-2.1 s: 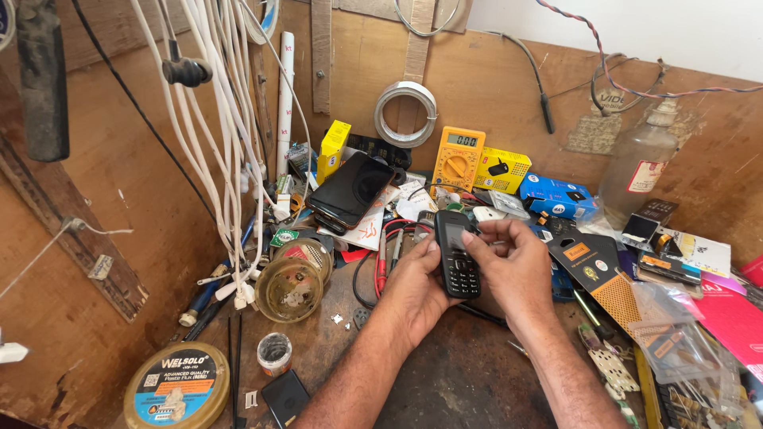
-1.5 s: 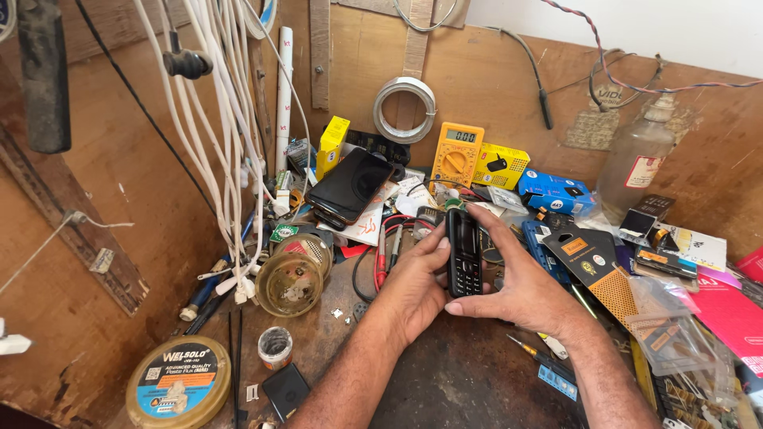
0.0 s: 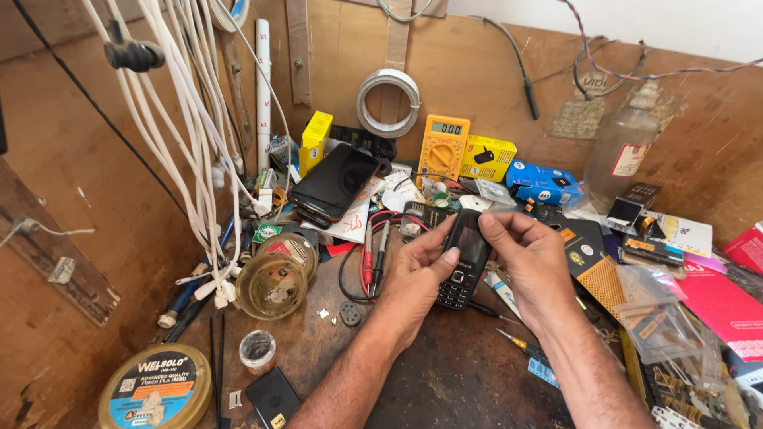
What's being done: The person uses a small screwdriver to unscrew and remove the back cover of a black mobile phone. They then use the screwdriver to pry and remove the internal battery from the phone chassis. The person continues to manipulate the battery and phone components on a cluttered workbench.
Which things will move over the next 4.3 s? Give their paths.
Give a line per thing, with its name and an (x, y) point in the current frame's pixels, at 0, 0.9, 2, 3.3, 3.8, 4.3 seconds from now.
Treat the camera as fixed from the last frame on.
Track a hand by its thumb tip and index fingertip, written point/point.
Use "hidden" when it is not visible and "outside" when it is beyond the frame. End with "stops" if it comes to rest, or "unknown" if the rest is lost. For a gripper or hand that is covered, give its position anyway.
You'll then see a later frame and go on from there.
black keypad mobile phone: (463, 259) (463, 242) (468, 238) (466, 238) (461, 236) (453, 232)
left hand: (459, 251)/(462, 214) (447, 241)/(454, 230) (427, 240)/(442, 222) (449, 244)/(458, 224) (449, 245)/(450, 225) (437, 234)/(438, 214)
right hand: (490, 226)/(482, 225) (484, 251)/(487, 230) (472, 245)/(478, 234) (473, 243)/(481, 230) (475, 248)/(474, 227) (467, 247)/(480, 216)

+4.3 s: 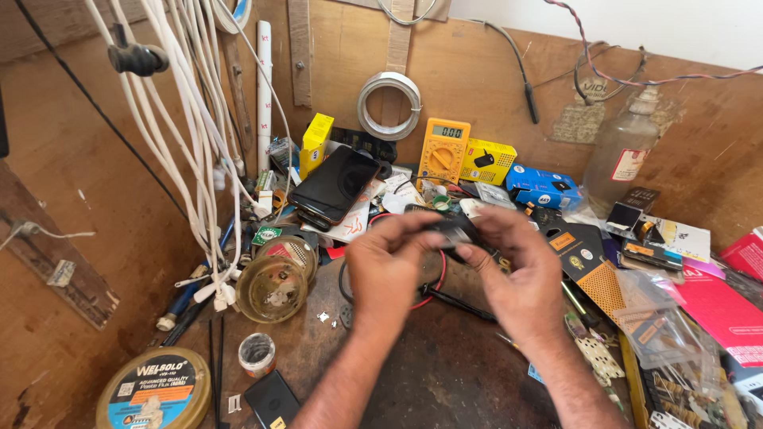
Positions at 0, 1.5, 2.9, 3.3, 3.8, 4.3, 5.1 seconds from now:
black keypad mobile phone: (451, 235) (448, 240) (430, 230) (397, 246) (422, 267) (440, 296) (438, 298)
small black screwdriver: (463, 306) (463, 306) (463, 306) (463, 308) (478, 287) (490, 272) (507, 251)
left hand: (435, 237)/(435, 217) (425, 239)/(428, 225) (425, 244)/(419, 214) (373, 205)/(405, 216) (407, 231)/(422, 222) (451, 278)/(442, 243) (448, 273)/(443, 244)
right hand: (465, 251)/(477, 219) (474, 251)/(481, 236) (460, 257)/(452, 256) (448, 329)/(464, 303) (458, 299)/(474, 282) (486, 258)/(493, 259) (496, 274)/(508, 270)

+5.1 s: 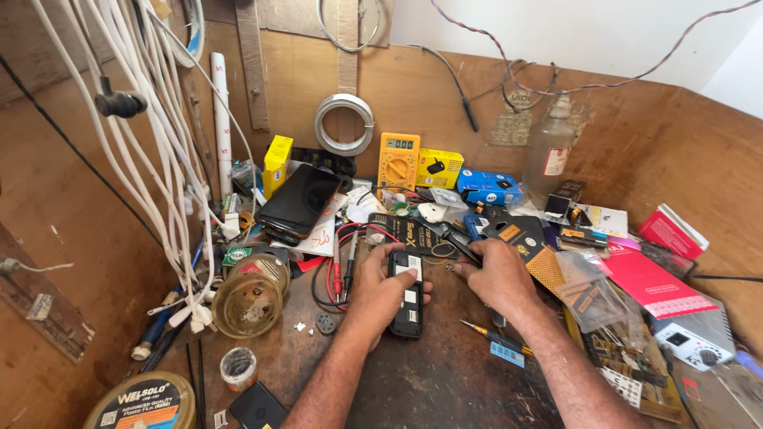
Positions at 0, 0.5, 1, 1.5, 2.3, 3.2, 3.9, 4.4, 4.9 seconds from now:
black keypad mobile phone: (407, 294) (407, 295) (409, 295) (410, 296) (410, 297) (410, 297) (410, 297) (413, 299) (417, 307)
small black screwdriver: (463, 245) (461, 252) (466, 260) (465, 263) (464, 261) (471, 259) (467, 246) (457, 249) (436, 245)
left hand: (412, 271)/(406, 245) (415, 272)/(411, 258) (415, 273)/(411, 259) (418, 273)/(420, 262) (420, 273)/(423, 264) (415, 267)/(423, 263) (418, 270)/(422, 263) (423, 274)/(429, 268) (431, 282)/(437, 270)
right hand: (456, 267)/(466, 263) (456, 267)/(466, 265) (460, 278)/(472, 275) (455, 279)/(469, 270) (455, 277)/(464, 267) (460, 277)/(473, 268) (459, 256)/(469, 258) (447, 260)/(450, 259) (426, 257)/(428, 255)

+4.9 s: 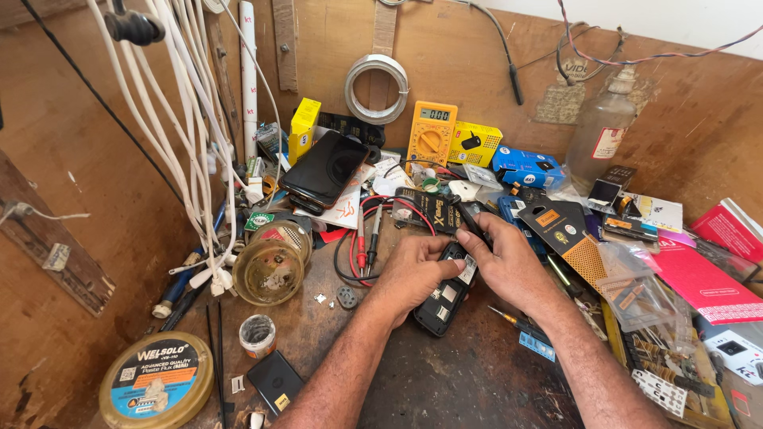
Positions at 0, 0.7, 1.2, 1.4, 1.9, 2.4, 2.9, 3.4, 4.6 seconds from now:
small black screwdriver: (472, 225) (511, 197) (500, 200) (507, 202) (503, 208) (503, 209) (500, 211) (483, 203) (473, 202)
right hand: (460, 237)/(462, 235) (504, 209)/(489, 214) (489, 198)/(518, 175) (496, 205)/(532, 165) (491, 213)/(525, 172) (493, 213)/(524, 174) (490, 214)/(520, 174) (462, 205)/(482, 181) (457, 213)/(466, 186)

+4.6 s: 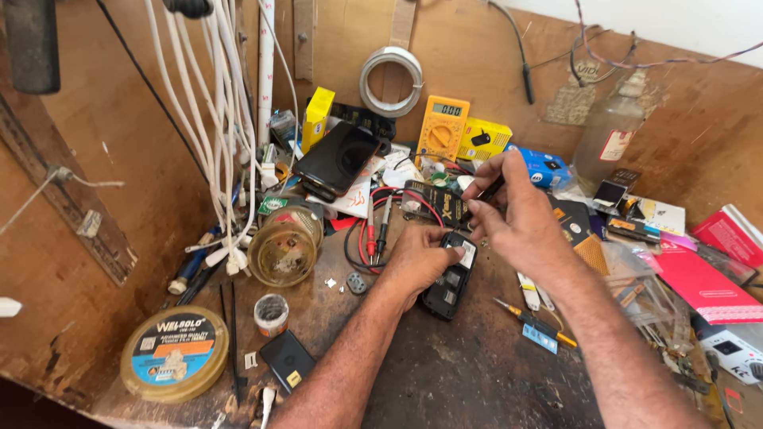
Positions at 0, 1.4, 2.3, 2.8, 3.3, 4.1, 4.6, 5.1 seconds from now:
black keypad mobile phone: (448, 275) (450, 277) (448, 274) (449, 274) (447, 276) (429, 234) (454, 248) (466, 264)
small black screwdriver: (488, 194) (491, 193) (485, 190) (494, 188) (498, 187) (526, 206) (484, 236) (485, 239)
left hand: (463, 251)/(467, 244) (465, 252)/(468, 243) (463, 252)/(466, 241) (462, 251)/(466, 239) (462, 252)/(463, 240) (424, 203)/(438, 204) (445, 211)/(443, 209) (456, 232)/(446, 213)
right hand: (471, 204)/(481, 178) (476, 204)/(487, 182) (467, 200)/(484, 181) (468, 196)/(494, 182) (472, 192)/(496, 168) (507, 207)/(505, 205) (468, 245)/(480, 229) (474, 250)/(482, 232)

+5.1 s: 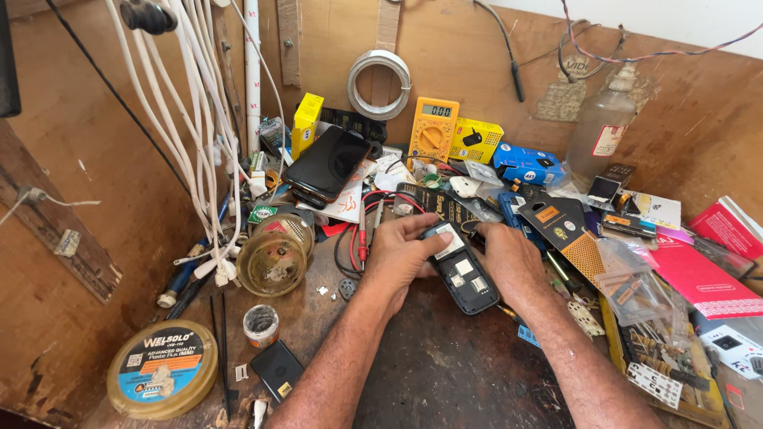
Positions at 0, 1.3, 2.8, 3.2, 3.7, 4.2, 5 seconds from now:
small black screwdriver: (478, 241) (457, 214) (492, 211) (491, 217) (489, 216) (481, 215) (460, 195)
left hand: (447, 235)/(438, 216) (453, 242)/(450, 228) (448, 241)/(450, 226) (447, 241)/(448, 226) (447, 241)/(448, 226) (446, 240)/(446, 226) (442, 241)/(441, 228)
right hand: (467, 252)/(475, 233) (449, 220)/(452, 221) (498, 204)/(505, 188) (501, 208)/(508, 198) (498, 209)/(504, 198) (484, 204)/(494, 197) (449, 201)/(458, 177)

